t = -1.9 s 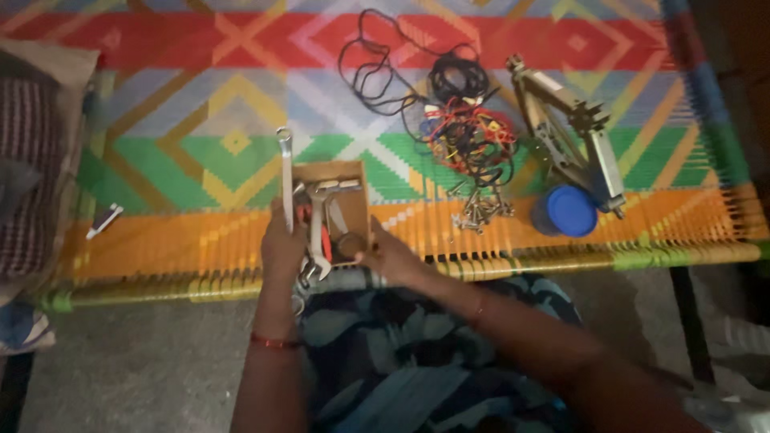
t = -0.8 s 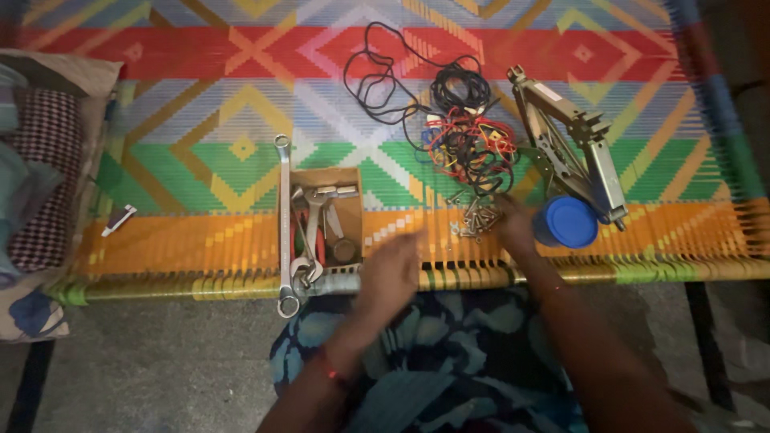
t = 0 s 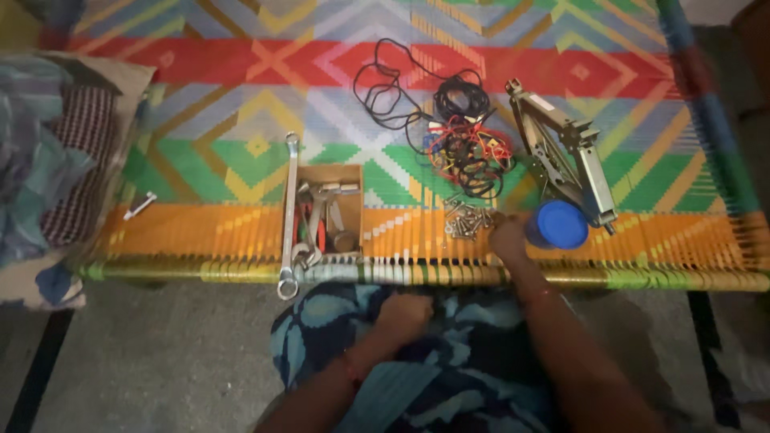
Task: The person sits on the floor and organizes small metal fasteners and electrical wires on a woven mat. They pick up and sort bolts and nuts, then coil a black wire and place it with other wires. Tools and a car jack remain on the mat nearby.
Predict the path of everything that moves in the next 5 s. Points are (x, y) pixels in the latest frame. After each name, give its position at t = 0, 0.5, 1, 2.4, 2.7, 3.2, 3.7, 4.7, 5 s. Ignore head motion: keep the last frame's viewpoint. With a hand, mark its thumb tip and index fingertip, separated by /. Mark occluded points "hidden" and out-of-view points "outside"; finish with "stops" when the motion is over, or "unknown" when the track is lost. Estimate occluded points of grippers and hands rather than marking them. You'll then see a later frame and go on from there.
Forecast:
long steel bolt: hidden hidden hidden hidden hidden hidden hidden (420, 219) (405, 217)
left hand: (431, 312)/(424, 312) (456, 327)/(447, 326) (438, 327)/(432, 322) (504, 304)/(515, 282) (499, 310)/(513, 289) (498, 304)/(526, 280) (421, 225)/(422, 217) (414, 224)/(421, 224) (405, 223)/(405, 214)
right hand: (492, 219)/(487, 204) (474, 221)/(465, 219) (442, 253)/(437, 240) (414, 260)/(412, 257) (400, 268)/(398, 263) (443, 224)/(439, 213) (454, 217)/(452, 207) (426, 225)/(425, 216) (446, 213)/(442, 199)

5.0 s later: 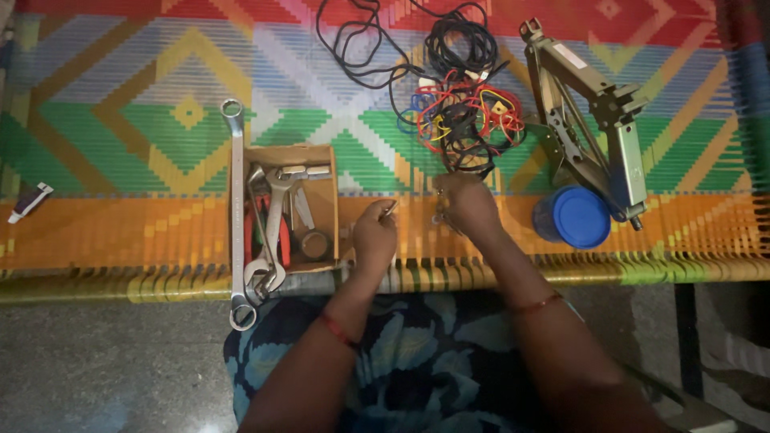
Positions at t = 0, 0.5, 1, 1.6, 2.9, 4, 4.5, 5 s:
long steel bolt: (390, 209) (392, 218) (412, 209) stops
steel bolt: hidden hidden (492, 183) (458, 197) (421, 213) (408, 226) hidden hidden
steel bolt: hidden hidden hidden hidden hidden hidden (469, 187) (433, 195)
left hand: (390, 213)/(390, 202) (387, 222)/(395, 215) (389, 218)/(396, 211) (407, 210)/(410, 198) (408, 215)/(418, 196) (399, 228)/(402, 226) (415, 221)/(416, 218) (423, 207)/(415, 200)
right hand: (441, 204)/(437, 186) (424, 211)/(421, 196) (490, 182)/(490, 181) (459, 196)/(461, 188) (422, 203)/(419, 204) (492, 201)/(494, 197) (470, 204)/(480, 201) (421, 206)/(427, 197)

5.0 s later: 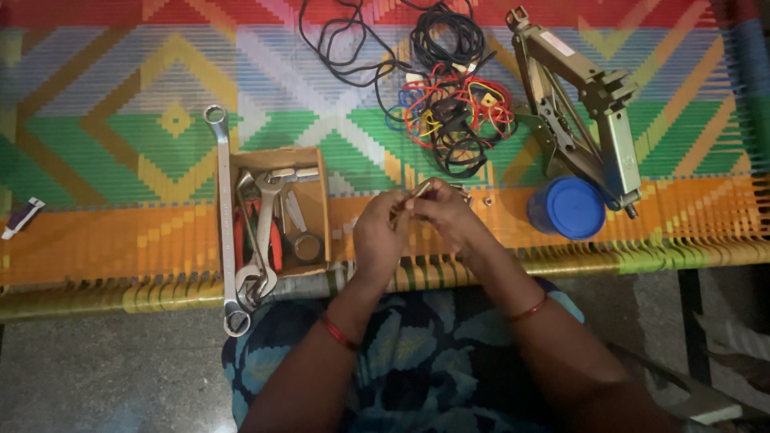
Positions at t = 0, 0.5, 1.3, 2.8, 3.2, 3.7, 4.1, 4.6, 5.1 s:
black cable with colored RCA plugs: (456, 140) (456, 140) (456, 140) (456, 140) (456, 140) (437, 144) (438, 135) (447, 161) (450, 159)
steel bolt: (419, 191) (409, 205) (391, 208) (356, 221) (356, 221) hidden hidden hidden hidden
left hand: (410, 204)/(402, 197) (396, 220)/(387, 215) (389, 228)/(391, 220) outside outside (368, 224)/(375, 210) (368, 213)/(373, 201) (368, 209)/(374, 197) (372, 207)/(376, 197)
right hand: (410, 202)/(416, 193) (435, 197)/(439, 190) (472, 199)/(474, 190) (479, 248)/(470, 219) (470, 196)/(466, 170) (458, 166)/(459, 139) (482, 107)/(475, 98) (485, 142)/(469, 136) (454, 152)/(456, 136)

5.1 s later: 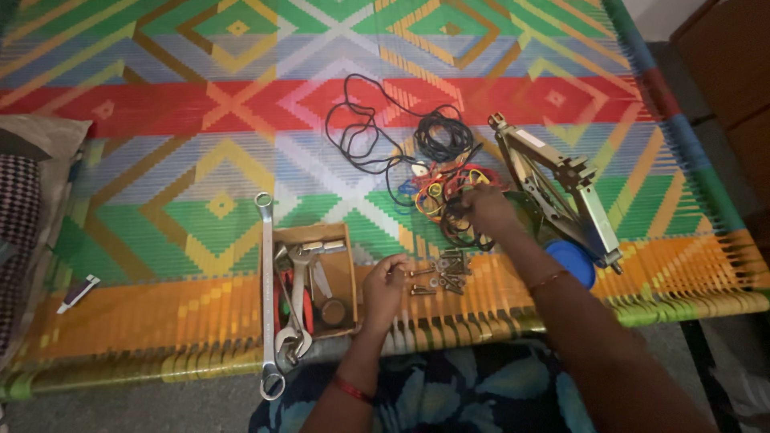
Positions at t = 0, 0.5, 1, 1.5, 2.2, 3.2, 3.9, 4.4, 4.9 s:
black cable with colored RCA plugs: (467, 220) (482, 200) (508, 204) (483, 224) (462, 242) (438, 243) (440, 252) (410, 244) (414, 248)
left hand: (402, 265)/(404, 257) (400, 258)/(402, 250) (400, 252)/(401, 241) (403, 291)/(389, 271) (422, 262)/(420, 251) (406, 257)/(411, 244) (404, 256)/(413, 268) (380, 247)/(384, 245) (401, 254)/(404, 245)
right hand: (467, 217)/(467, 205) (515, 144)/(521, 135) (548, 151)/(557, 140) unknown

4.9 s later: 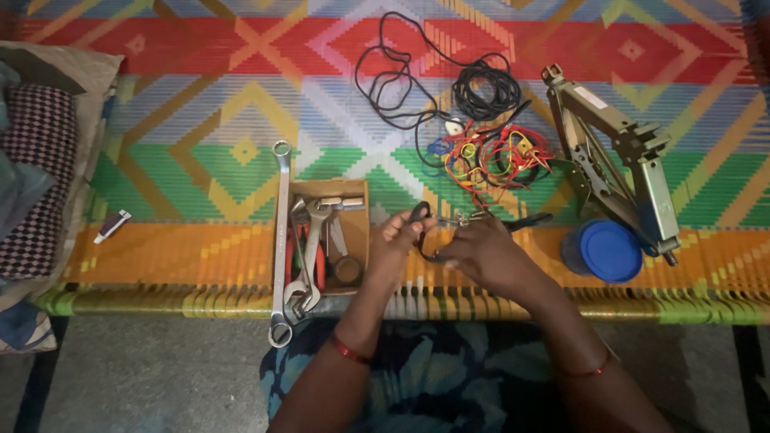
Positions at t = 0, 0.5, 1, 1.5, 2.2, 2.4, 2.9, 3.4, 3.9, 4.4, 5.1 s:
black cable with colored RCA plugs: (425, 226) (453, 231) (424, 217) (414, 221) (425, 246) (418, 234) (429, 232) (443, 242) (452, 241) (446, 240) (418, 217)
left hand: (418, 225)/(424, 214) (438, 241)/(449, 233) (404, 219)/(413, 219) (385, 221)/(395, 219) (404, 221)/(413, 225) (399, 217)/(409, 224) (420, 226)/(424, 223) (439, 239)/(447, 231) (442, 244)/(449, 235) (425, 235)/(440, 242) (406, 220)/(413, 215)
right hand: (448, 270)/(439, 261) (471, 215)/(468, 206) (458, 244)/(460, 221) (573, 191)/(571, 174) (750, 265)/outside (623, 187)/(630, 160) (474, 225)/(468, 191) (450, 238)/(447, 224) (459, 236)/(450, 221) (460, 233)/(452, 220) (466, 256)/(455, 231)

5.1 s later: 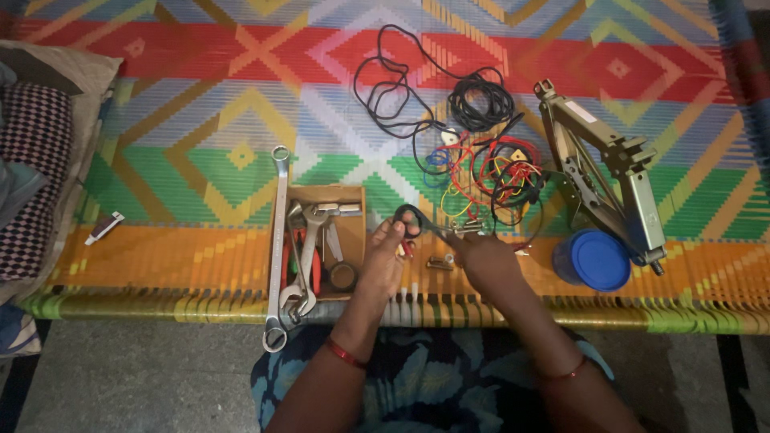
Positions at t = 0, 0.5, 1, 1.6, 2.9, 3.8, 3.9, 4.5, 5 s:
black cable with colored RCA plugs: (413, 223) (433, 255) (425, 237) (416, 225) (418, 225) (420, 233) (425, 234) (450, 258) (450, 244)
left hand: (401, 225)/(408, 221) (427, 242)/(435, 251) (407, 228)/(419, 237) (394, 225)/(407, 226) (416, 232)/(422, 225) (423, 237)/(420, 231) (428, 239)/(426, 237) (440, 251)/(450, 256) (434, 244)/(448, 240)
right hand: (458, 261)/(448, 236) (441, 256)/(438, 247) (478, 230)/(469, 213) (489, 222)/(481, 209) (447, 256)/(444, 243) (441, 261)/(436, 251) (440, 259)/(433, 251) (458, 233)/(451, 213) (458, 248)/(447, 227)

